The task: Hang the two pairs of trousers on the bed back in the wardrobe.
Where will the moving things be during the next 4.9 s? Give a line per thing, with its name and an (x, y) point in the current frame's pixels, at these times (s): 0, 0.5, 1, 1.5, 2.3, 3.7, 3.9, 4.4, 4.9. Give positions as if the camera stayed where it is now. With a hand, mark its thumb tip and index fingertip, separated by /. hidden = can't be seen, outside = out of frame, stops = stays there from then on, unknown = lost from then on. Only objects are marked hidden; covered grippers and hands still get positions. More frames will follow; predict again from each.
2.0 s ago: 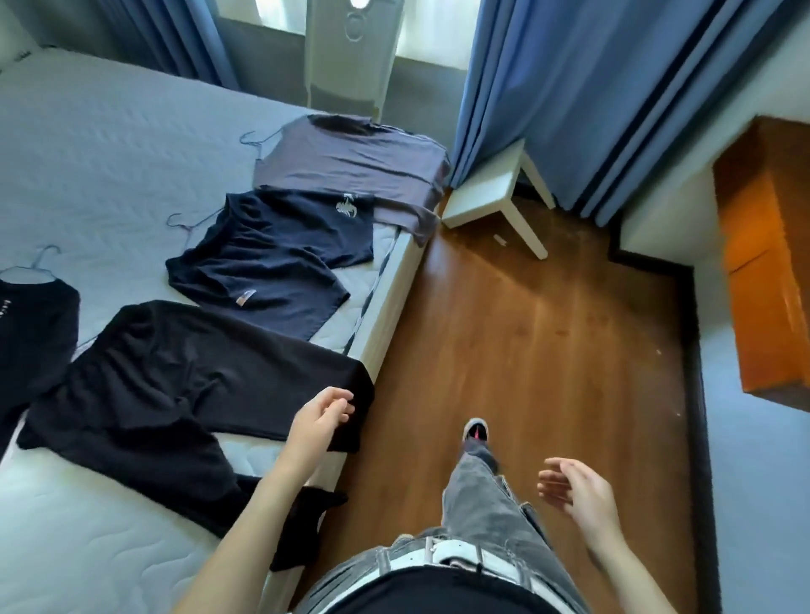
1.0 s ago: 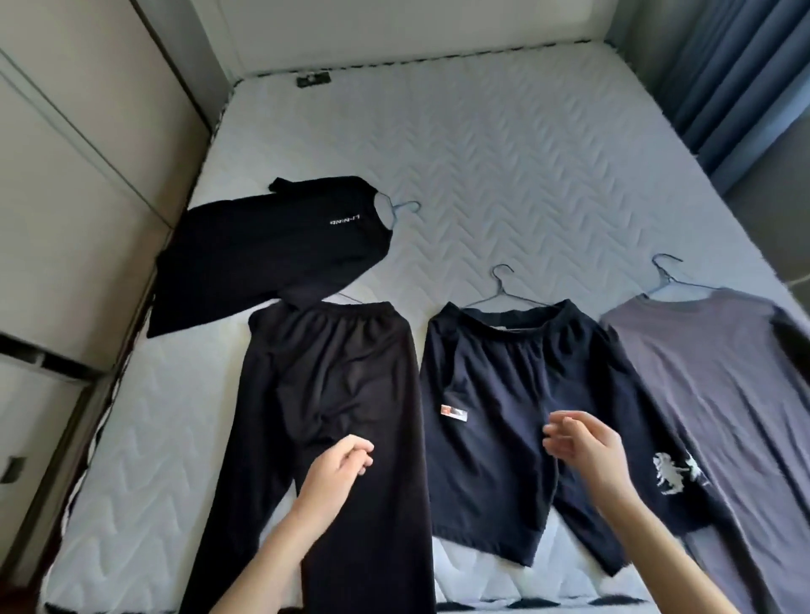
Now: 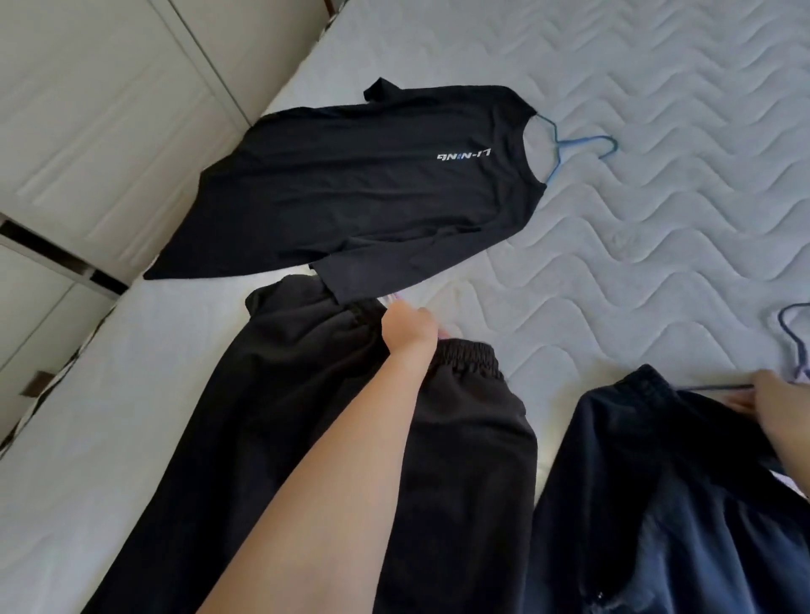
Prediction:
black trousers on purple hanger: (344, 509) (261, 602) outside hidden outside hidden hidden hidden outside

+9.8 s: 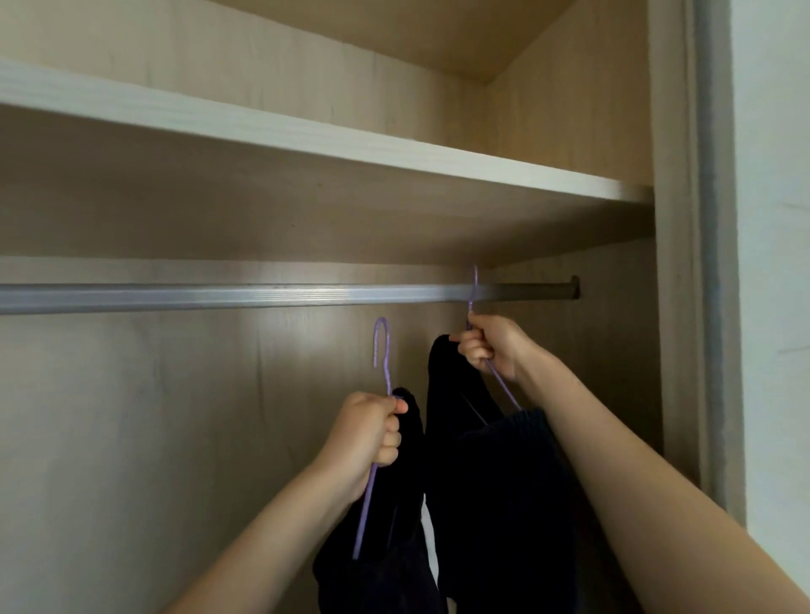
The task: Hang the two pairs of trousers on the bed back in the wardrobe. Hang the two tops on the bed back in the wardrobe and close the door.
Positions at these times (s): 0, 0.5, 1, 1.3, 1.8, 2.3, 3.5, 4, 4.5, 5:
black trousers on purple hanger: (380, 544) (406, 509) (410, 487) (412, 459) (404, 454) (401, 473) outside outside hidden hidden
navy shorts on purple hanger: (500, 494) (490, 505) (485, 460) (491, 465) (492, 463) (509, 476) (584, 512) hidden hidden hidden
left hand: (394, 404)/(402, 409) (402, 393)/(414, 393) (397, 366)/(414, 366) (398, 341)/(414, 336) (406, 322)/(419, 320) (414, 349)/(425, 350) (406, 422)/(414, 409) unknown
right hand: (466, 320)/(460, 333) (467, 369)/(460, 378) (458, 308)/(447, 320) (454, 334)/(446, 341) (458, 333)/(451, 337) (480, 329)/(472, 343) (459, 443)/(440, 441) outside unknown

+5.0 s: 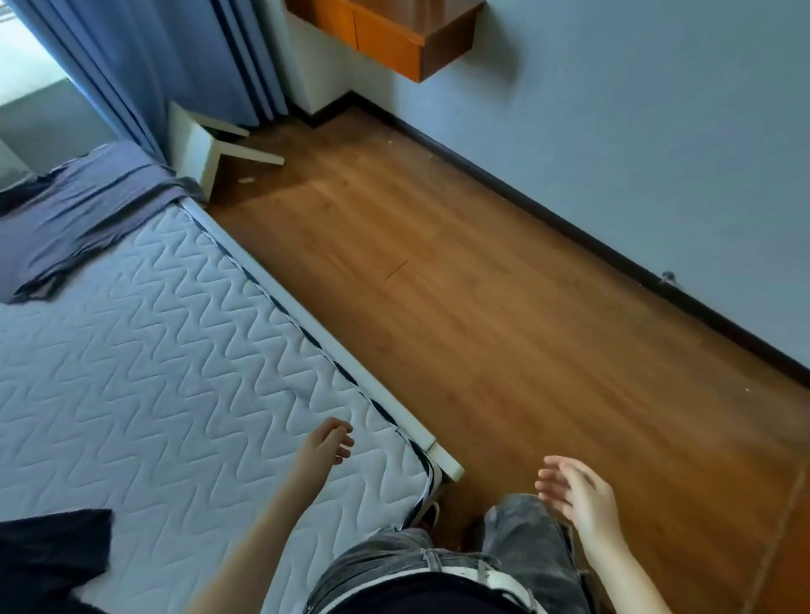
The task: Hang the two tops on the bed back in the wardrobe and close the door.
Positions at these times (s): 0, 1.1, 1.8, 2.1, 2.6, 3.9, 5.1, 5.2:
grey T-shirt on blue hanger: (82, 215) (82, 215) (82, 215) (82, 215) (82, 215) (1, 172) (265, 85) (293, 82)
left hand: (340, 432)/(352, 436) (365, 250)/(373, 247) (249, 140)/(253, 135) (223, 164)/(228, 163) (91, 193)/(88, 184) outside outside (301, 1)/outside
right hand: (563, 467)/(545, 469) (436, 140)/(430, 147) (277, 53)/(273, 54) (188, 64)/(187, 69) (70, 109)/(69, 114) outside (184, 125)/(187, 116) (204, 129)/(212, 125)

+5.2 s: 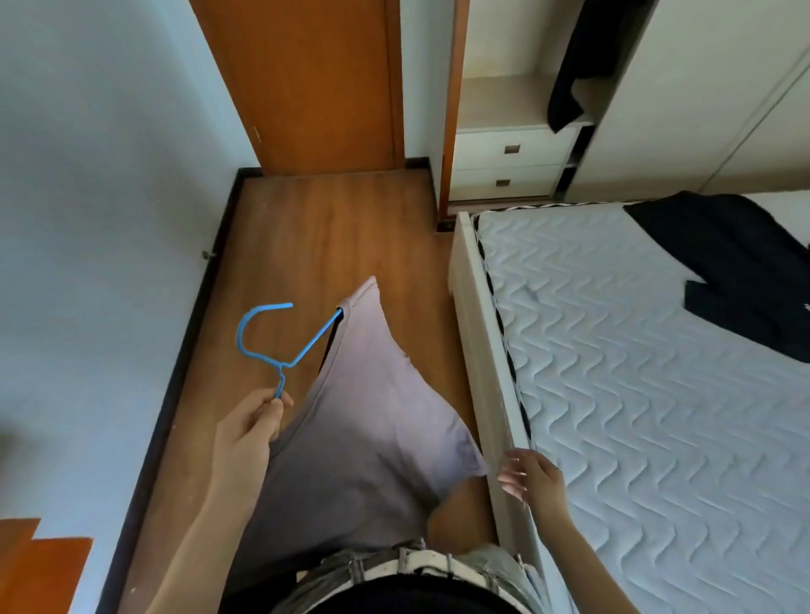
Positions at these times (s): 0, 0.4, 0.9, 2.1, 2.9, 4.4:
grey T-shirt on blue hanger: (354, 443) (292, 376) (290, 224) (529, 81) (697, 74) (790, 181)
left hand: (279, 403)/(295, 406) (262, 297)/(277, 291) (278, 150)/(287, 139) (537, 30)/(539, 31) (753, 25)/(750, 30) outside
right hand: (520, 463)/(507, 462) (444, 319)/(433, 322) (431, 177)/(424, 179) (568, 107)/(563, 107) (726, 119)/(723, 122) outside

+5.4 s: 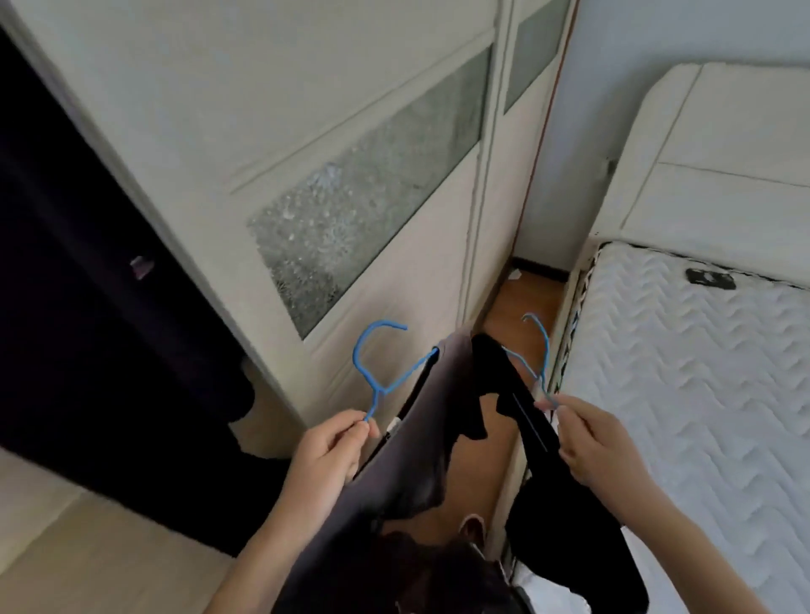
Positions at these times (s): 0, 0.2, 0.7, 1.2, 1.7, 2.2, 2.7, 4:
grey T-shirt on blue hanger: (399, 468) (351, 521) outside outside outside hidden hidden hidden
black T-shirt on blue hanger: (563, 506) (532, 520) (436, 496) (261, 578) outside hidden hidden hidden
left hand: (366, 422)/(374, 444) (311, 504)/(321, 525) outside outside unknown
right hand: (562, 407)/(534, 411) (488, 433)/(471, 447) (354, 487)/(350, 516) (129, 569)/(113, 605) outside unknown

